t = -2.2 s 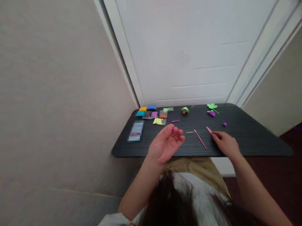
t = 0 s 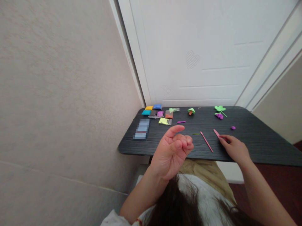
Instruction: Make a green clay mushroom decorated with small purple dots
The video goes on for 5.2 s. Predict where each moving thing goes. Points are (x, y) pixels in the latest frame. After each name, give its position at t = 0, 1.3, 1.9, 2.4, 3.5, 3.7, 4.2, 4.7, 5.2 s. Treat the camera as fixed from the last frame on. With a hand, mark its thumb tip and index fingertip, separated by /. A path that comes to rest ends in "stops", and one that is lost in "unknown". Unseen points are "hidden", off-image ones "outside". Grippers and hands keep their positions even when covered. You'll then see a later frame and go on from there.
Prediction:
left hand: (183, 143)/(182, 128) (177, 133)/(178, 127) (175, 131)/(177, 126) (174, 131)/(176, 126) (175, 129)/(177, 127) (175, 129)/(177, 127) (186, 135)/(184, 128) (197, 144)/(194, 131) (190, 145)/(197, 138)
right hand: (221, 139)/(220, 137) (221, 139)/(220, 137) (221, 139)/(220, 137) (221, 139)/(220, 137) (221, 138)/(220, 137) (221, 139)/(220, 137) (224, 144)/(220, 133) (201, 153)/(196, 146) (211, 161)/(209, 152)

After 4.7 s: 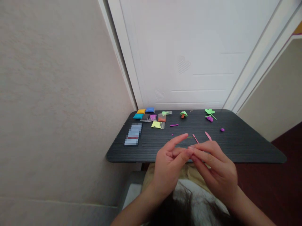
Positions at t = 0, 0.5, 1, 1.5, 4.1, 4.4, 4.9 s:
left hand: (191, 151)/(188, 136) (184, 152)/(191, 145) (182, 152)/(191, 146) (176, 148)/(186, 144) (202, 147)/(199, 148) (199, 147)/(198, 148) (189, 137)/(187, 136)
right hand: (196, 159)/(190, 153) (206, 169)/(204, 160) (204, 168)/(204, 161) (208, 162)/(200, 152) unknown

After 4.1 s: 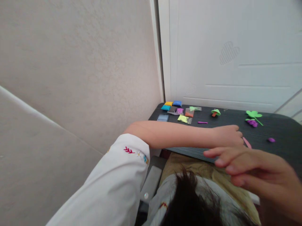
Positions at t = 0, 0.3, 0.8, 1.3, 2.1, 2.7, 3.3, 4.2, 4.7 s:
tiny purple clay piece: hidden hidden hidden hidden (263, 144) hidden hidden (243, 143) (243, 145)
left hand: (240, 150)/(236, 151) (236, 149)/(233, 151) (224, 135)/(220, 135) (231, 119)/(225, 117) (229, 128)/(242, 131) (234, 142)/(251, 147) (220, 135)/(234, 139) (241, 142)/(246, 141) (242, 145)/(245, 143)

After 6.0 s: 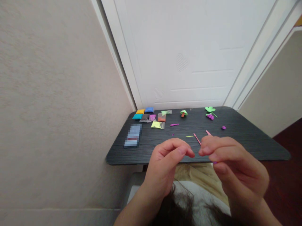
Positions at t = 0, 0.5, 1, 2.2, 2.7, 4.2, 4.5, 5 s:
tiny purple clay piece: hidden (221, 162) (220, 162) hidden hidden hidden (215, 166) hidden
right hand: (213, 165)/(210, 162) (222, 163)/(220, 162) (216, 168)/(223, 164) (213, 164)/(212, 161) (206, 166)/(210, 160) (210, 169)/(213, 162) (205, 172)/(214, 166) (217, 166)/(212, 161)

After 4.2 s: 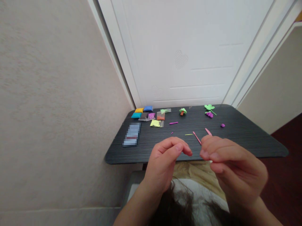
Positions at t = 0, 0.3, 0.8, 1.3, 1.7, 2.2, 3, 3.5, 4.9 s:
tiny purple clay piece: hidden (214, 164) hidden hidden hidden hidden hidden (208, 158) hidden
right hand: (210, 168)/(212, 161) (204, 170)/(214, 164) (217, 164)/(211, 159) (203, 160)/(210, 155) (200, 160)/(207, 155) (199, 160)/(206, 155) (199, 157)/(202, 152) (196, 160)/(208, 158) (211, 146)/(219, 145)

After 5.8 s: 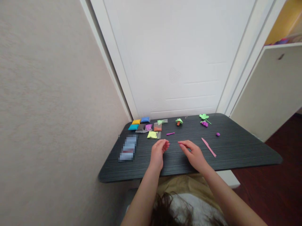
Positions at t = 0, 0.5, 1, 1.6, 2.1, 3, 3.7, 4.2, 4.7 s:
pink plastic clay knife: (209, 148) (209, 148) (209, 148) (209, 148) (209, 148) (206, 145) (188, 150) (188, 150) (192, 146)
left hand: (165, 141)/(168, 142) (165, 142)/(167, 143) (164, 142)/(166, 143) (163, 142)/(166, 144) (164, 142)/(167, 144) (180, 150)/(183, 150) (178, 152)/(183, 151) (178, 152)/(183, 151) (187, 151)/(188, 146)
right hand: (183, 146)/(178, 145) (180, 149)/(178, 150) (177, 153)/(175, 153) (189, 144)/(187, 143) (187, 144)/(186, 146) (208, 146)/(206, 146) (190, 152)/(188, 153) (190, 152)/(188, 154) (195, 148)/(194, 149)

